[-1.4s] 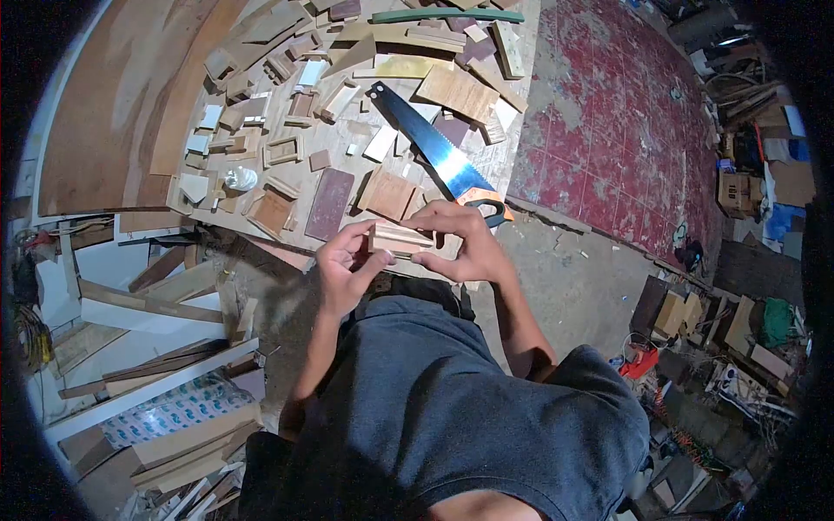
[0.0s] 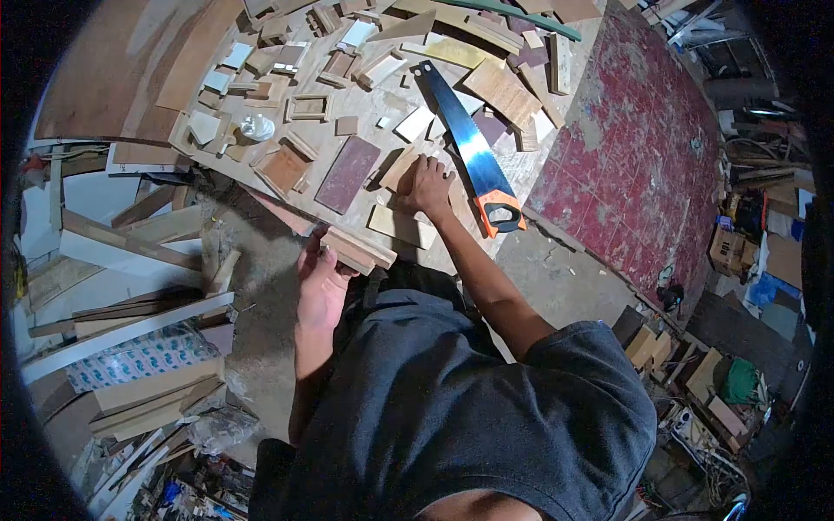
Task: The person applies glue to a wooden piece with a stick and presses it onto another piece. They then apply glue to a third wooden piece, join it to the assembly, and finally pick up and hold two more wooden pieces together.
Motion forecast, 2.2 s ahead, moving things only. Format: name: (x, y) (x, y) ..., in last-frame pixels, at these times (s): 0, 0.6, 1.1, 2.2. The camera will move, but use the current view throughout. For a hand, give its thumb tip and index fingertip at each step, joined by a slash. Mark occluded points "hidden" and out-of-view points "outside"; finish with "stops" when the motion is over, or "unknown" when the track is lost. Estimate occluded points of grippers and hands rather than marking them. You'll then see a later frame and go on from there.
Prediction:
narrow layered wooden assembly: (357, 250) (337, 257) (342, 249) (349, 276)
wooden box assembly with white end panel: (408, 173) (408, 175) (396, 184) (399, 209)
left hand: (326, 248)/(331, 225) (303, 254)/(306, 227) (329, 242)/(327, 216) (336, 279)/(333, 237)
right hand: (411, 191)/(426, 158) (404, 200)/(429, 163) (381, 230)/(406, 173) (382, 281)/(393, 200)

